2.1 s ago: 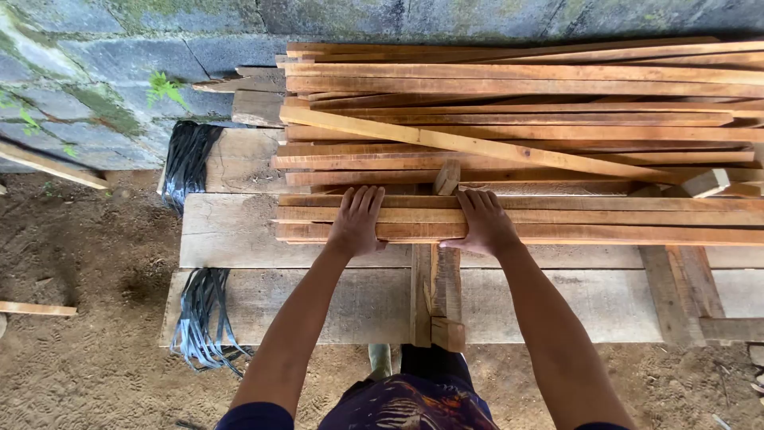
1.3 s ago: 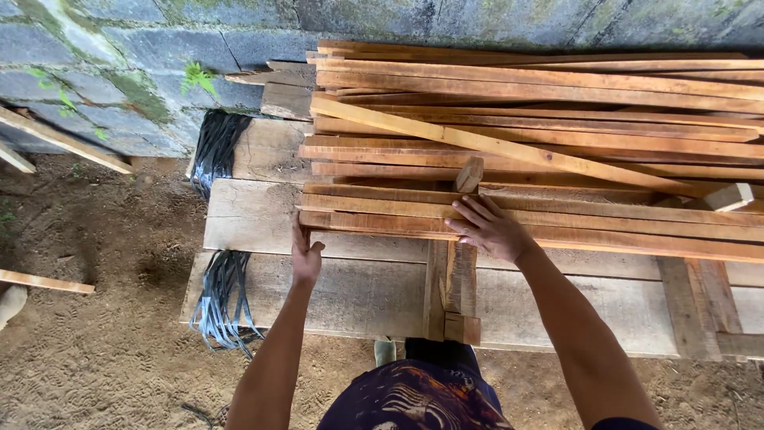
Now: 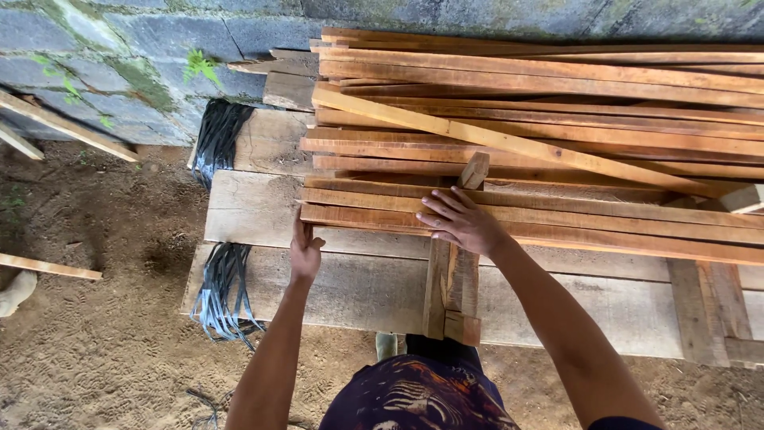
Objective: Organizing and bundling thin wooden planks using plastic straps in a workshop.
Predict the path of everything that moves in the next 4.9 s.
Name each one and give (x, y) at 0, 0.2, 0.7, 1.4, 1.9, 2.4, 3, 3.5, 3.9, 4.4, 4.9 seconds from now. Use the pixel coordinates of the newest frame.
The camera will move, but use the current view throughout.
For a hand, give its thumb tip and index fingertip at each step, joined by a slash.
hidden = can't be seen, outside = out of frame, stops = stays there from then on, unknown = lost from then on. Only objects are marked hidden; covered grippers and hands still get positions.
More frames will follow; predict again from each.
pale wooden plank stack: (563, 221) (570, 222) (570, 223) (569, 221) (576, 224) (570, 220) (588, 222) stops
left hand: (326, 247)/(299, 204) (310, 237)/(299, 205) (299, 214)/(301, 192) (299, 212)/(305, 193) (305, 207)/(310, 196) (298, 205)/(302, 194) (334, 209)/(320, 214) (348, 211)/(339, 212) (350, 212)/(343, 211) (352, 212)/(347, 210) (352, 210)/(347, 206)
right hand: (433, 238)/(417, 217) (434, 240)/(420, 218) (451, 225)/(452, 203) (467, 222)/(468, 204) (454, 222)/(456, 205) (449, 223)/(456, 200) (493, 227)/(495, 205) stops

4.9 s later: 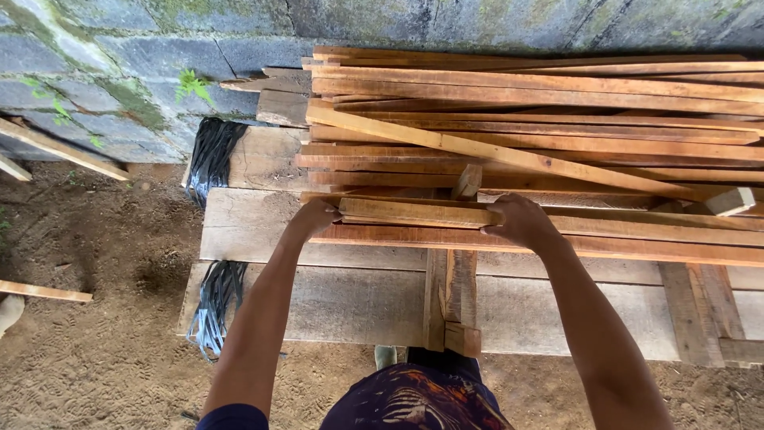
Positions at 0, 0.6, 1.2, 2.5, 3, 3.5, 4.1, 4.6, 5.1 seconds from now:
pale wooden plank stack: (578, 226) (578, 226) (562, 224) (554, 223) (556, 225) (563, 226) (554, 225) stops
left hand: (345, 218)/(340, 215) (308, 215)/(306, 216) (290, 214)/(307, 205) (286, 214)/(299, 209) (289, 210)/(303, 207) (306, 219)/(313, 216) (305, 203)/(316, 204) (312, 205)/(316, 210) (316, 195)/(312, 206)
right hand: (485, 233)/(487, 211) (478, 232)/(483, 209) (455, 231)/(461, 209) (440, 228)/(440, 209) (445, 227)/(443, 212) (438, 222)/(449, 211) (413, 212)/(412, 200) (406, 211)/(418, 205) (401, 208)/(411, 195)

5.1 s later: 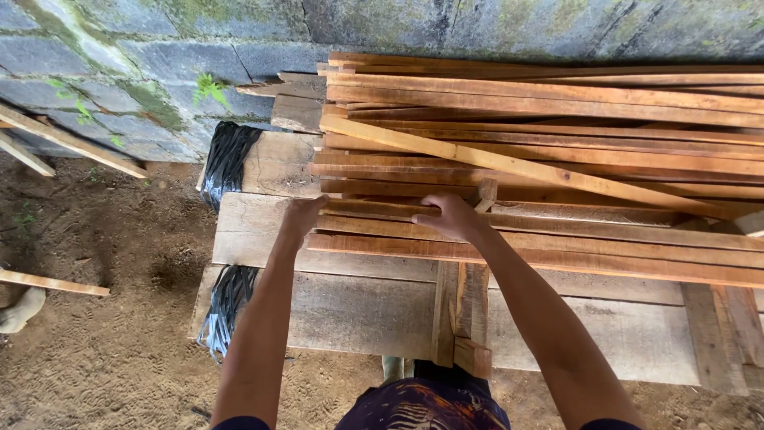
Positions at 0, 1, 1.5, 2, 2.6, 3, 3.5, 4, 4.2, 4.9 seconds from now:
left hand: (328, 204)/(323, 214) (349, 205)/(342, 211) (353, 213)/(346, 202) (334, 210)/(328, 204) (315, 201)/(314, 202) (315, 198)/(326, 203) (328, 207)/(327, 215) (321, 202)/(326, 210) (312, 199)/(324, 201) (324, 208)/(322, 193)
right hand: (413, 220)/(424, 206) (449, 224)/(454, 210) (450, 224)/(455, 211) (439, 221)/(444, 207) (432, 221)/(437, 207) (430, 221)/(431, 208) (429, 222)/(431, 208) (428, 220)/(429, 208) (423, 222)/(427, 211) (432, 226)/(436, 208)

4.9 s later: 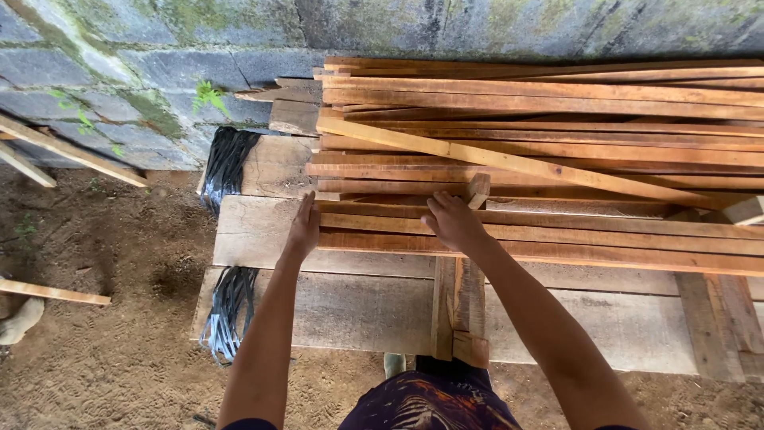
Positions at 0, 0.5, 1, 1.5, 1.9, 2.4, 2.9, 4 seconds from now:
reddish wooden plank stack: (561, 253) (560, 256) (555, 254) (555, 249) (551, 254) (547, 248) (540, 252) (531, 254)
pale wooden plank stack: (569, 236) (570, 239) (566, 238) (568, 235) (567, 238) (572, 234) (583, 240) (594, 243)
brown wooden plank stack: (562, 221) (564, 223) (561, 223) (563, 222) (564, 223) (568, 220) (577, 226) (583, 228)
left hand: (319, 205)/(316, 191) (359, 259)/(356, 199) (367, 253)/(384, 208) (393, 255)/(413, 211) (399, 254)/(418, 213) (423, 250)/(444, 212) (424, 258)/(453, 225) (486, 269)/(504, 215)
right hand: (425, 219)/(429, 201) (435, 254)/(442, 214) (439, 259)/(444, 216) (445, 254)/(441, 215) (506, 263)/(508, 212) (502, 262)/(504, 210) (578, 270)/(581, 220) (627, 268)/(647, 224)

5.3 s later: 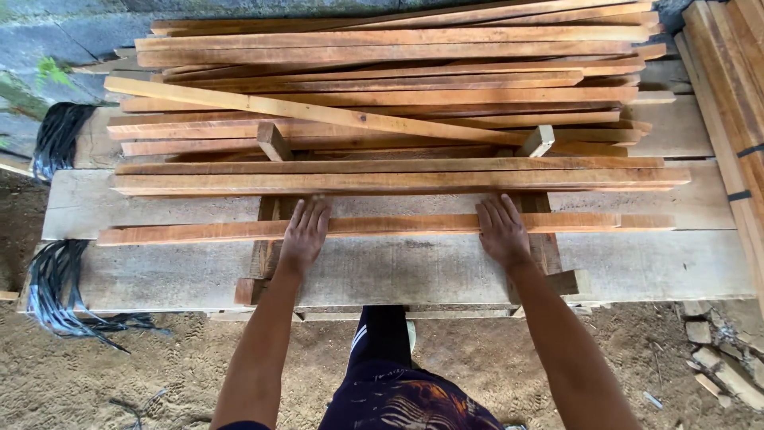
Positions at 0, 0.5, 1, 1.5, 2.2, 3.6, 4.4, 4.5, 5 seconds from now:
reddish wooden plank stack: (388, 225) (386, 222) (382, 254) (388, 257) (387, 257) (384, 263) stops
left hand: (322, 214)/(329, 204) (321, 239)/(324, 217) (319, 268)/(321, 247) (334, 268)/(330, 258) (306, 268)/(305, 256) (309, 180)/(302, 195) (317, 201)/(307, 189) (316, 206)/(312, 181) (313, 212)/(311, 193)
right hand: (482, 228)/(479, 203) (480, 235)/(481, 221) (482, 266)/(486, 258) (470, 266)/(477, 259) (486, 268)/(490, 256) (491, 173)/(492, 188) (486, 192)/(500, 180) (466, 202)/(472, 175) (473, 210)/(477, 197)

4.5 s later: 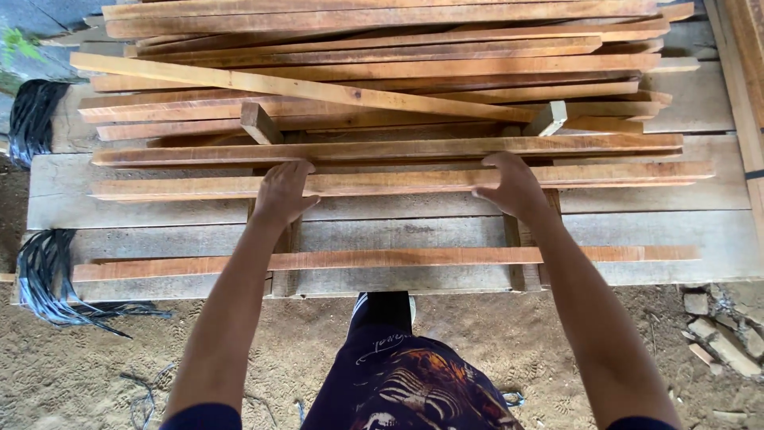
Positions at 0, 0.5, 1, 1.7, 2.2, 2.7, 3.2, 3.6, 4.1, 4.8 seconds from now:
pale wooden plank stack: (402, 183) (404, 185) (405, 220) (407, 239) (405, 242) stops
left hand: (314, 198)/(309, 170) (312, 202)/(309, 181) (307, 235)/(305, 217) (324, 232)/(309, 243) (326, 236)/(311, 246) (326, 240)/(323, 241) (301, 234)/(298, 242) (315, 232)/(304, 245) (328, 169)/(331, 128) (321, 172)/(319, 157)
right hand: (476, 192)/(484, 162) (483, 199)/(487, 185) (489, 228)/(487, 216) (484, 249)/(493, 233) (481, 231)/(498, 248) (453, 237)/(467, 241) (488, 235)/(499, 243) (479, 228)/(495, 244) (475, 169)/(472, 128) (479, 172)/(481, 159)

